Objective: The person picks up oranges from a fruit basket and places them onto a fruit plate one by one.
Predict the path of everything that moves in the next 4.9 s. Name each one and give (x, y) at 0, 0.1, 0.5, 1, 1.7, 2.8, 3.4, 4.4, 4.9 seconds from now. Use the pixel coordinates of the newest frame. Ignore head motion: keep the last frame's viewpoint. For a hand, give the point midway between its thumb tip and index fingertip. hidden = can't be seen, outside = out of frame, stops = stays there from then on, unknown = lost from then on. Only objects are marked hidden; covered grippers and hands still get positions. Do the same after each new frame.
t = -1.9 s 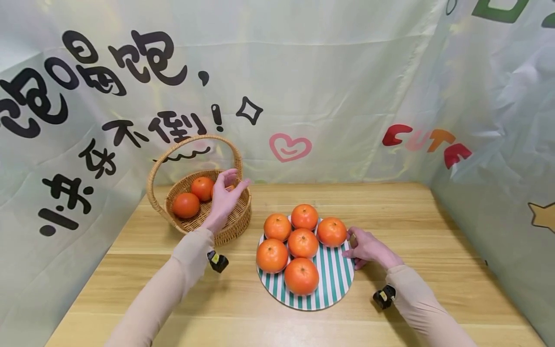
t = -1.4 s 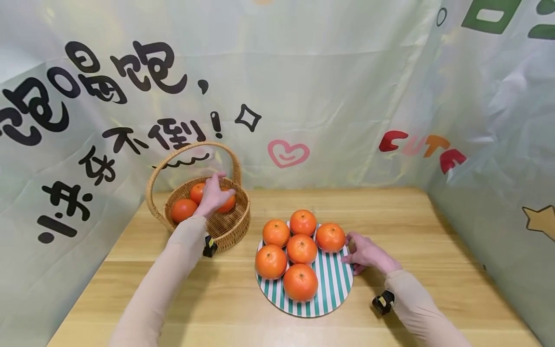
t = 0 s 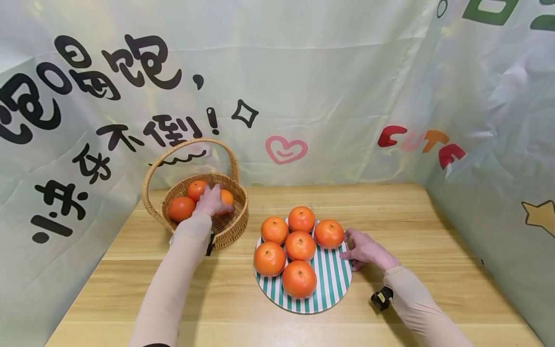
yellowish orange: (222, 201) (222, 201) (219, 198) (220, 194) (241, 192) (293, 213) (324, 237) (336, 256) (335, 260)
left hand: (230, 198) (229, 198) (227, 197) (227, 192) (249, 190) (302, 210) (334, 235) (345, 257) (344, 261)

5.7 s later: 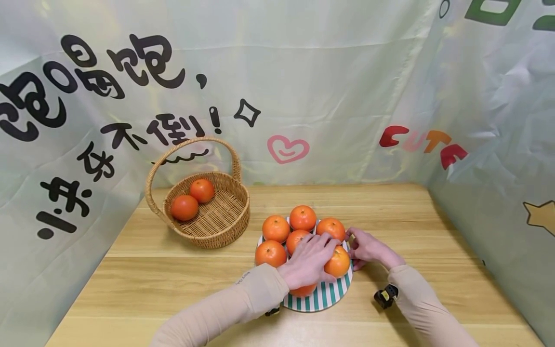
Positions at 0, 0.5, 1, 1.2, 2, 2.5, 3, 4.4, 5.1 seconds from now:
left hand: (344, 263) (343, 264) (343, 265) (342, 265) (343, 263) (345, 261) (334, 239) (245, 172) (219, 178)

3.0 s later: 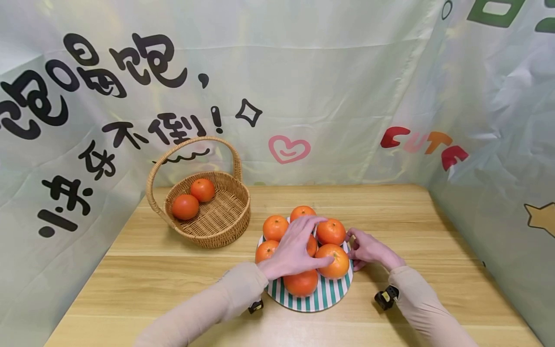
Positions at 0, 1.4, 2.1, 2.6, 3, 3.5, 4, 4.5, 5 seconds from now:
small orange: (203, 190) (203, 190) (203, 190) (203, 190) (205, 192) (207, 195) (210, 199) (217, 193) (229, 187)
reddish orange: (185, 207) (185, 207) (185, 207) (185, 207) (185, 207) (197, 215) (209, 223) (199, 218) (199, 218)
left hand: (335, 239) (247, 172) (220, 178) (216, 184) unknown

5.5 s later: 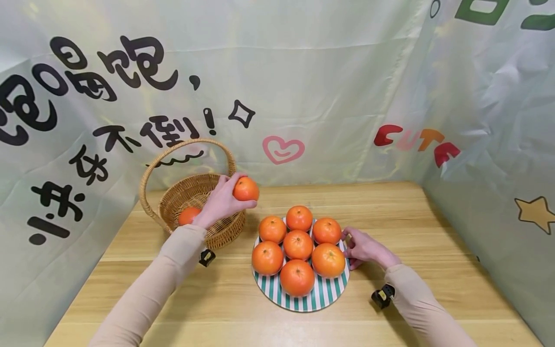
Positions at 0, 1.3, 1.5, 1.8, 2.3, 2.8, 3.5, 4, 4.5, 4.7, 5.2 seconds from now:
small orange: (245, 191) (284, 208) (285, 212) (288, 215) stops
left hand: (255, 189) (293, 210) (295, 212) (298, 215) (299, 217) (300, 217) (300, 216) (298, 217) (288, 216) (282, 215) (266, 212)

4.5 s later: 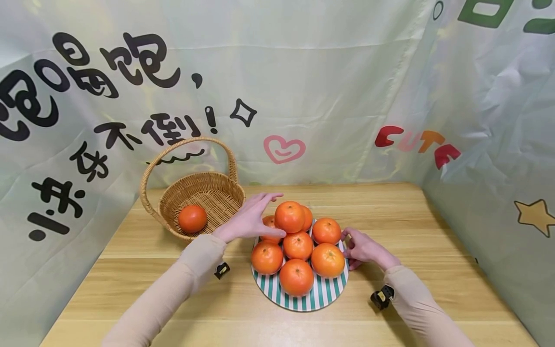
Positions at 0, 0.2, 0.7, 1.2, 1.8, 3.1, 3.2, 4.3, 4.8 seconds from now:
reddish orange: (193, 219) (193, 219) (193, 219) (193, 219) hidden (194, 217) (194, 217) (212, 197) (221, 194)
left hand: (289, 215) (283, 215) (267, 211) (240, 204) (226, 208) (200, 214) (200, 214) (218, 197) (228, 192)

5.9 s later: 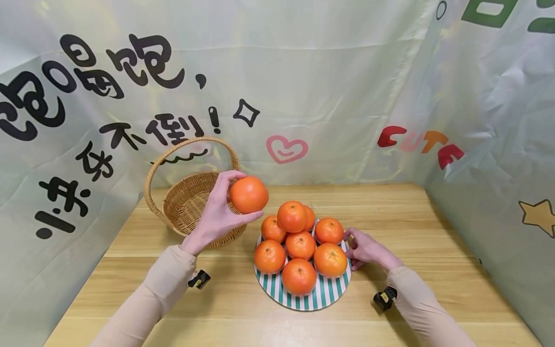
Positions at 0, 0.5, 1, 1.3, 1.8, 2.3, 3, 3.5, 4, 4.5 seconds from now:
reddish orange: (249, 195) (265, 204) (292, 227) (302, 236) (312, 243) (313, 248) stops
left hand: (258, 196) (275, 208) (304, 231) (316, 237) (324, 245) (325, 249) stops

